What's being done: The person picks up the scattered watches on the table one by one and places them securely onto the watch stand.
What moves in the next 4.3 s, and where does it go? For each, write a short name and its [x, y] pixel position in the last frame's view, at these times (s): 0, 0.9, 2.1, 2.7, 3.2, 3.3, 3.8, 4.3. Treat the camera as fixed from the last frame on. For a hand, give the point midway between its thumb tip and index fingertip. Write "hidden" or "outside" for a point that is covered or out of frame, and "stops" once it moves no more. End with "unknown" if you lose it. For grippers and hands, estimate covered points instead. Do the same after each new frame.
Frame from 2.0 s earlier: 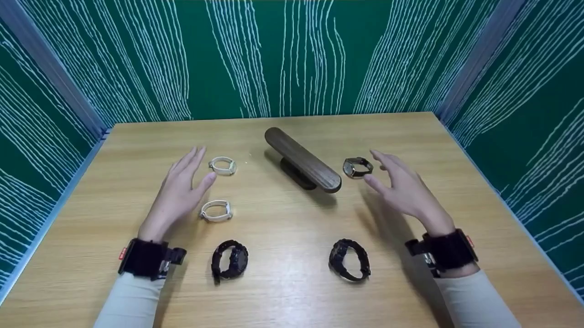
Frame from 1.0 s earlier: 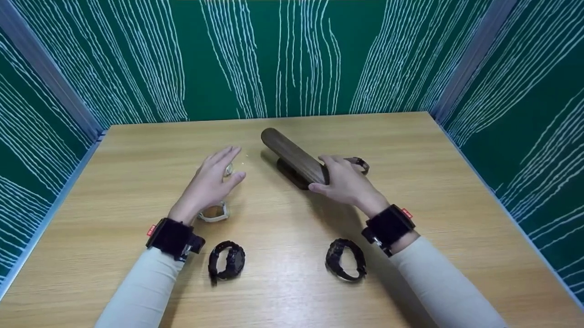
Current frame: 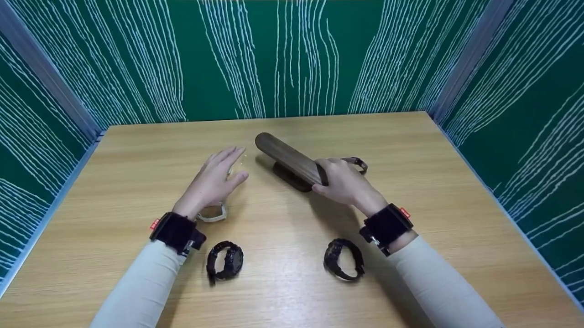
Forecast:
dark wooden watch stand: [295, 163] [289, 172] [286, 180] [284, 181] stops
left hand: [257, 158] [257, 161] [266, 170] [264, 176] [262, 179] [262, 180] [260, 184] [260, 186]

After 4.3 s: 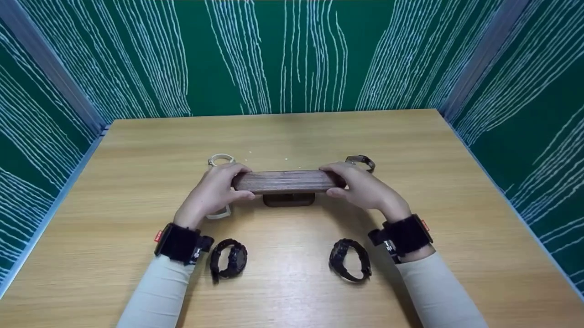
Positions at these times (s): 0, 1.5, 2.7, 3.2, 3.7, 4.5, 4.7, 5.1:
black sports watch: [349, 261] [349, 261] [349, 259] [349, 254] [348, 253] [332, 228] [322, 216] [313, 201]
left hand: [265, 183] [268, 180] [296, 200] [294, 199] [291, 200] [290, 201] [292, 202] [299, 201]
right hand: [335, 179] [352, 187] [358, 245] [357, 240] [354, 238] [346, 220] [341, 208] [336, 197]

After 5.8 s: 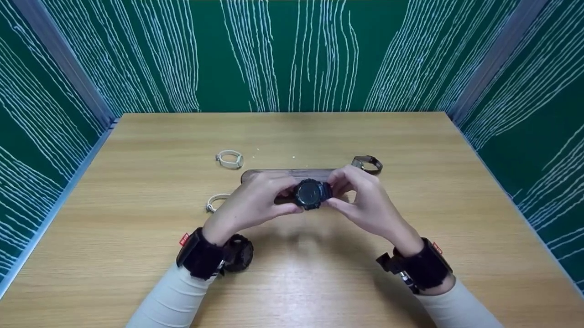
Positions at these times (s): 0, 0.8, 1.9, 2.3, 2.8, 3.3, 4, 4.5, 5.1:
black sports watch: [311, 194] [309, 189] [307, 193] [302, 188] [277, 161] [266, 151] [266, 152] [264, 152] [257, 149]
left hand: [315, 197] [311, 189] [308, 195] [302, 189] [278, 165] [269, 156] [268, 157] [267, 157] [259, 153]
right hand: [339, 192] [335, 192] [331, 195] [339, 184] [352, 170] [353, 170] [348, 171] [342, 174] [340, 173]

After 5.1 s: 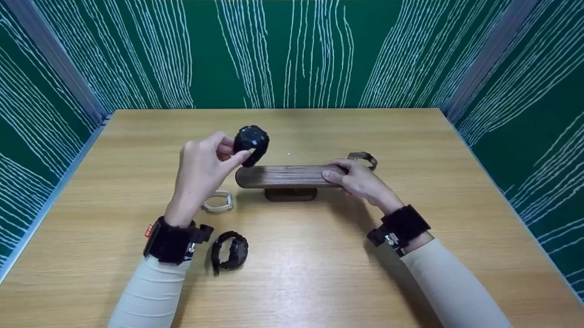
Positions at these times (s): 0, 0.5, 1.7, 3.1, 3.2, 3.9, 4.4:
black sports watch: [251, 145] [230, 146] [241, 169] [256, 173] [256, 173] [266, 173] [271, 173]
left hand: [253, 149] [235, 151] [248, 175] [264, 184] [265, 184] [275, 183] [280, 186]

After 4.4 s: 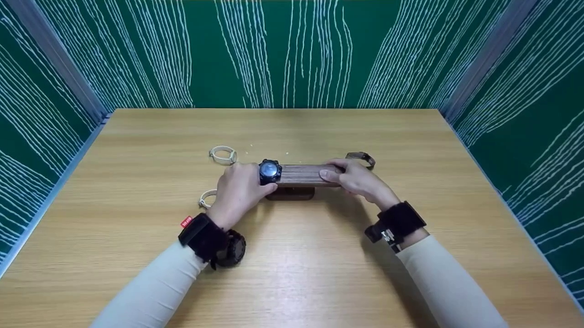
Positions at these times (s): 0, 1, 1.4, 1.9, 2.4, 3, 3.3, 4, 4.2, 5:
black sports watch: [269, 172] [275, 173] stops
left hand: [278, 185] [285, 185] [287, 184] [288, 184] [288, 185] [269, 189] [257, 194] [241, 228] [240, 230] [248, 233]
right hand: [332, 168] [333, 168] [333, 168] [333, 168] [333, 168] [332, 169] [333, 167] [341, 172] [338, 175] [332, 184]

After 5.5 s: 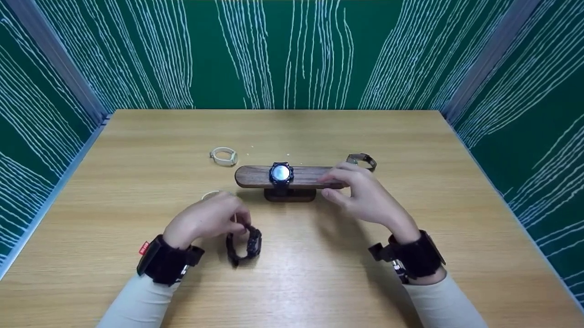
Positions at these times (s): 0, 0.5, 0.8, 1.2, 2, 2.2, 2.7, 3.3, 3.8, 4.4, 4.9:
black sports watch: [244, 245] [277, 207] [292, 188] [300, 188] [304, 182] [305, 181] [309, 182] [308, 184] [334, 160] [358, 152] [359, 155]
left hand: [260, 228] [283, 196] [293, 181] [301, 181] [301, 180] [301, 181] [306, 184] [306, 185] [260, 155] [256, 162] [261, 170]
right hand: [332, 187] [325, 188] [319, 191] [321, 192] [328, 186] [328, 186] [330, 184] [331, 189] [357, 167] [377, 156] [377, 159]

